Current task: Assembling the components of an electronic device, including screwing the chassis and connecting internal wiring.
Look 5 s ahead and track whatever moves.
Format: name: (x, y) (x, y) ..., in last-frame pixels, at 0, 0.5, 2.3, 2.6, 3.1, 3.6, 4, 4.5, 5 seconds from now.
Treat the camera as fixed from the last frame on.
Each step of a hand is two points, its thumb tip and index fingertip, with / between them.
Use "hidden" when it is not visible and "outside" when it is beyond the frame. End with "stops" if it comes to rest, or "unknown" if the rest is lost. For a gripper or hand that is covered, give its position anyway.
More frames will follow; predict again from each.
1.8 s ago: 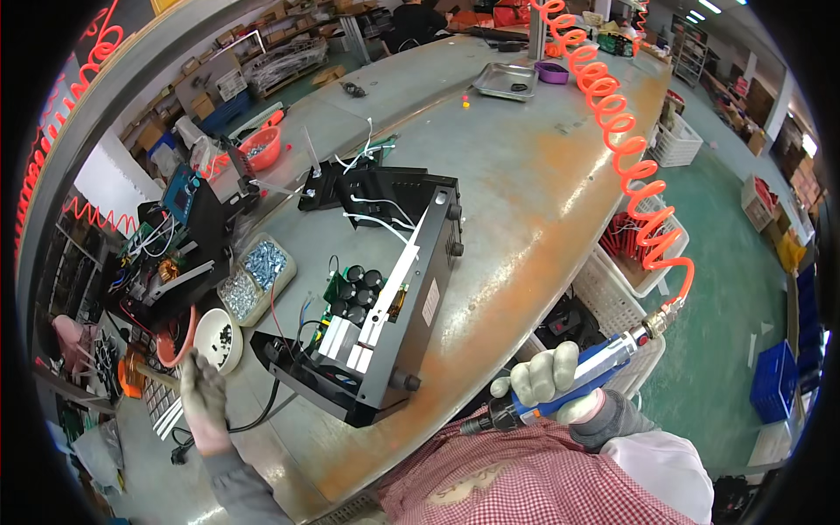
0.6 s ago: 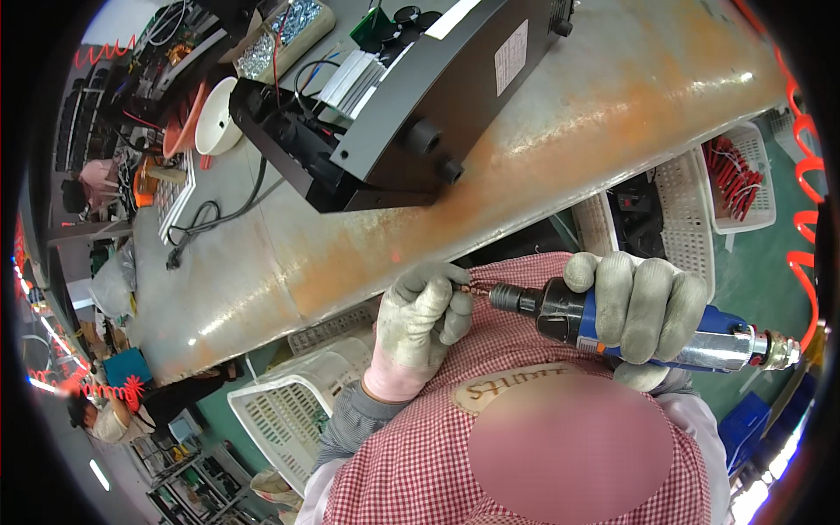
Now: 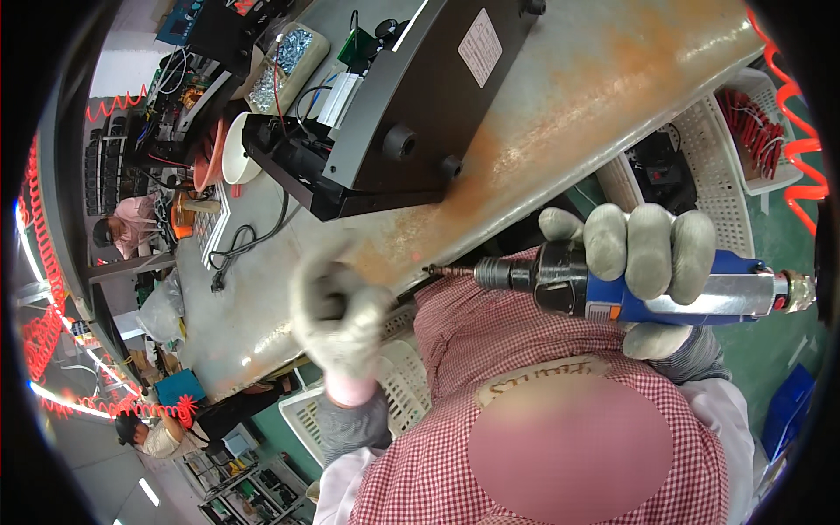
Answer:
blue pneumatic screwdriver: (630, 285) (624, 299) (602, 281) (676, 237) (671, 281) (680, 266) (664, 142) (652, 100) (639, 65)
black device chassis with circuit board: (394, 98) (401, 87) (407, 75) (439, 58) (448, 49) (419, 63) (380, 61) (385, 47) (384, 47)
small black screw: (429, 269) (404, 215) (375, 197) (424, 170) (436, 163) (445, 166) (435, 113) (408, 126) (415, 128)
left hand: (393, 286)/(331, 227) (344, 224)/(337, 143) (402, 114)/(399, 112) (484, 69)/(470, 91) (493, 56)/(428, 89) outside outside (350, 183)/(329, 155) (367, 184)/(347, 144)
right hand: (626, 362)/(681, 303) (596, 364)/(667, 298) (555, 349)/(579, 308) (638, 298)/(695, 219) (588, 328)/(677, 292) (612, 325)/(679, 249) (656, 181)/(676, 93) (649, 167)/(664, 64) (655, 102)/(634, 8)

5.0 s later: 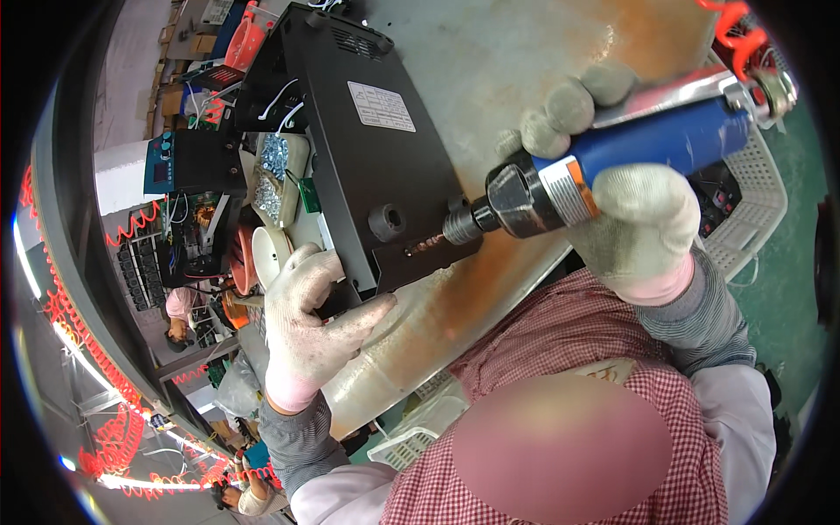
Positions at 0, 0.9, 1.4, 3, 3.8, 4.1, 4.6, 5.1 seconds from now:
blue pneumatic screwdriver: (610, 160) (610, 161) (615, 162) (653, 250) (631, 299) (632, 291) (637, 260) (670, 196)
black device chassis with circuit board: (354, 151) (365, 155) (360, 149) (378, 192) (378, 192) (378, 192) (378, 192) (383, 156)
small black screw: hidden hidden hidden (457, 312) (497, 338) (502, 338) (510, 325) (553, 227)
left hand: (386, 303)/(356, 274) (396, 305)/(341, 293) (397, 303)/(359, 264) (462, 321)/(461, 291) (504, 346)/(487, 282) (514, 343)/(491, 278) (508, 350)/(500, 301) (483, 310)/(488, 294)
right hand: (633, 212)/(592, 57) (628, 187)/(598, 68) (620, 192)/(601, 73) (660, 295)/(680, 225) (663, 350)/(684, 291) (674, 315)/(682, 290) (671, 298)/(675, 231) (666, 252)/(675, 161)

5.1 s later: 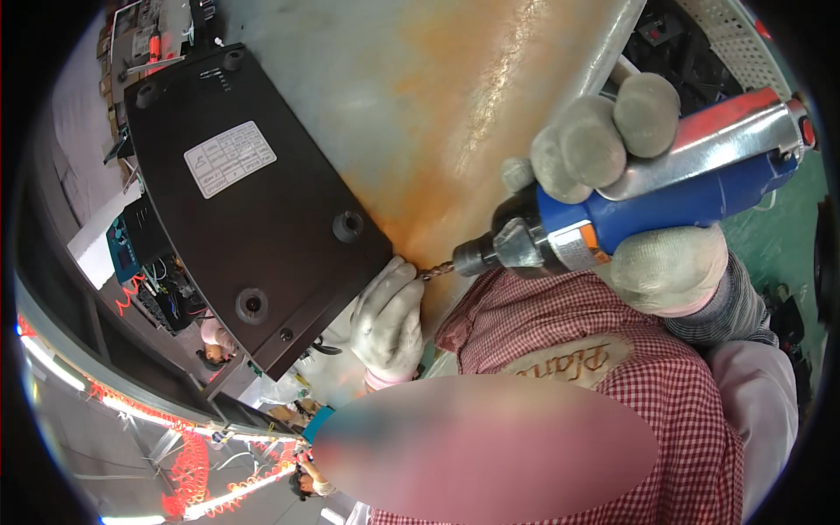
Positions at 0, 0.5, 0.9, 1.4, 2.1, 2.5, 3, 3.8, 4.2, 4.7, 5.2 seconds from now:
blue pneumatic screwdriver: (623, 203) (559, 145) (546, 148) (516, 128) (511, 124) (575, 144) (309, 181) (426, 169) (585, 170) (624, 417) (713, 373)
black device chassis with circuit board: (256, 203) (250, 202) (246, 212) (244, 213) (253, 204) (260, 208) (275, 169) (215, 266) (207, 292) (207, 292) (229, 253)
small black screw: (423, 274) (373, 245) (368, 254) (363, 258) (359, 266) hidden hidden hidden hidden hidden hidden
left hand: (432, 306)/(429, 291) (410, 304)/(405, 300) (177, 359)/(154, 299) (224, 275)/(231, 218) (226, 269)/(237, 219) (175, 304)/(183, 263) (296, 309)/(282, 254) (289, 412)/(246, 381) (302, 395)/(234, 344) (213, 251)/(164, 236) (205, 213)/(204, 200)
right hand: (609, 301)/(635, 131) (479, 211)/(465, 78) (470, 206)/(455, 88) (464, 175)/(448, 86) (467, 163)/(446, 85) (573, 148)/(526, 52) (349, 288)/(266, 148) (415, 220)/(357, 156) (585, 290)/(480, 122) (585, 430)/(527, 390) (662, 415)/(672, 318)

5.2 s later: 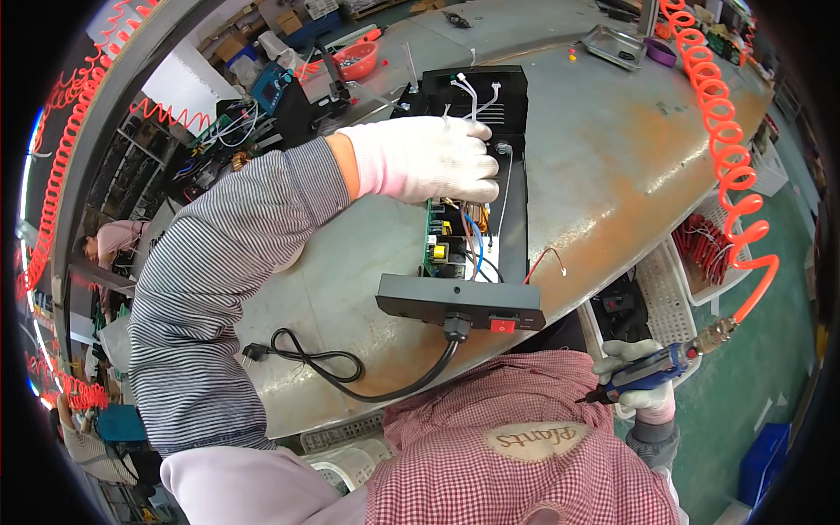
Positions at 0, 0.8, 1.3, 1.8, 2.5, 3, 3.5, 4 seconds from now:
blue pneumatic screwdriver: (646, 371) (750, 311) (622, 348) (593, 346) (618, 312) (651, 322) (649, 319) (621, 291)
black device chassis with circuit board: (470, 217) (418, 240) (408, 235) stops
left hand: (457, 187)/(483, 188) (404, 238)/(379, 194) (214, 200)/(215, 193) (290, 231)/(290, 224) (280, 314)/(282, 300) (487, 286)/(508, 299) (496, 295)/(507, 297) (450, 227)/(452, 186)
right hand: (621, 414)/(624, 353) (744, 334)/(766, 278) (644, 378)/(648, 333) (577, 359)/(599, 336) (634, 347)/(647, 296) (656, 376)/(688, 332) (663, 366)/(687, 327) (610, 330)/(630, 274)

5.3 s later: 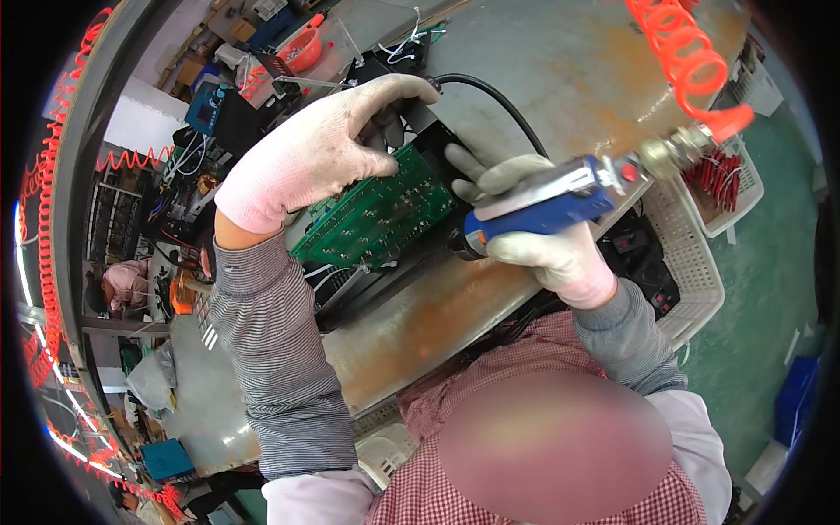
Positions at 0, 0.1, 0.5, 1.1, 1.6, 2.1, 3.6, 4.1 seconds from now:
blue pneumatic screwdriver: (545, 207) (561, 236) (536, 270) (489, 289) (461, 302) (472, 307) (665, 164) (573, 79)
black device chassis with circuit board: (367, 217) (369, 220) (373, 222) (379, 222) (382, 225) (390, 215) (371, 223) (371, 223)
small black screw: hidden hidden (395, 176) (377, 179) (370, 177) (387, 163) hidden hidden
left hand: (376, 166)/(429, 100) (381, 168)/(431, 101) (387, 158)/(435, 99) (398, 158)/(439, 96) (399, 153)/(431, 95) (406, 152)/(437, 86) (243, 341)/(206, 328) (356, 372)/(327, 354)
right hand: (496, 254)/(485, 191) (528, 275)/(536, 184) (537, 328)/(626, 264) (486, 325)/(559, 287) (451, 318)/(473, 319) (457, 325)/(485, 323) (670, 141)/(648, 91) (589, 85)/(572, 53)

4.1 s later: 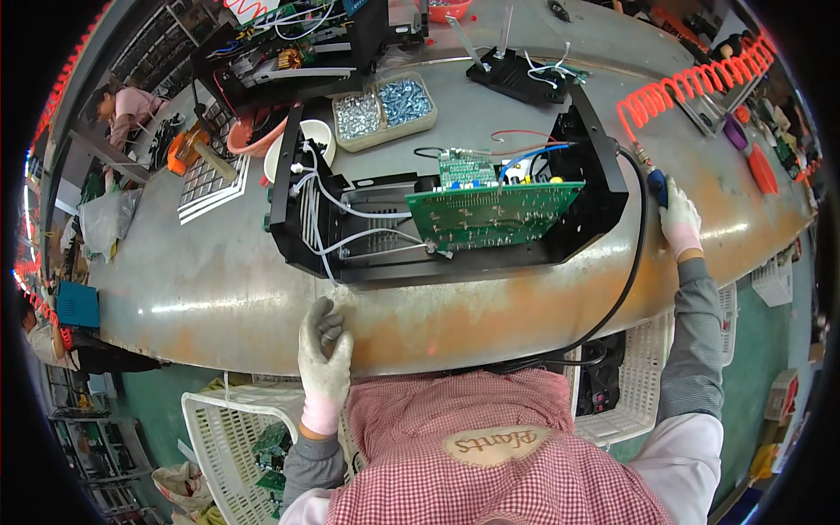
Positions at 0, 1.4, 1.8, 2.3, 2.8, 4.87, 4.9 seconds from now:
black device chassis with circuit board: (453, 203) (478, 204) (454, 202) (440, 212) (435, 212) (465, 234) (465, 234)
black power cord: (634, 269) (329, 290) (343, 319) (343, 319) (136, 289) (169, 295) (169, 295)
blue and brown wires: (532, 155) (532, 155) (532, 155) (532, 155) (532, 155) (330, 202) (332, 202)
red wire with white connector: (522, 133) (522, 133) (522, 133) (522, 133) (522, 133) (398, 226) (399, 224)
left hand: (344, 335)/(321, 302) (382, 340)/(336, 281) (395, 309)/(362, 285) (334, 331)/(330, 314) (133, 349)/(149, 342) (364, 230)/(368, 201) (365, 228)/(367, 200)
right hand: (666, 206)/(669, 174) (393, 325)/(387, 302) (538, 294)/(548, 255) (579, 274)/(614, 239) (481, 296)/(474, 278) (402, 223)/(394, 209) (401, 222)/(394, 208)

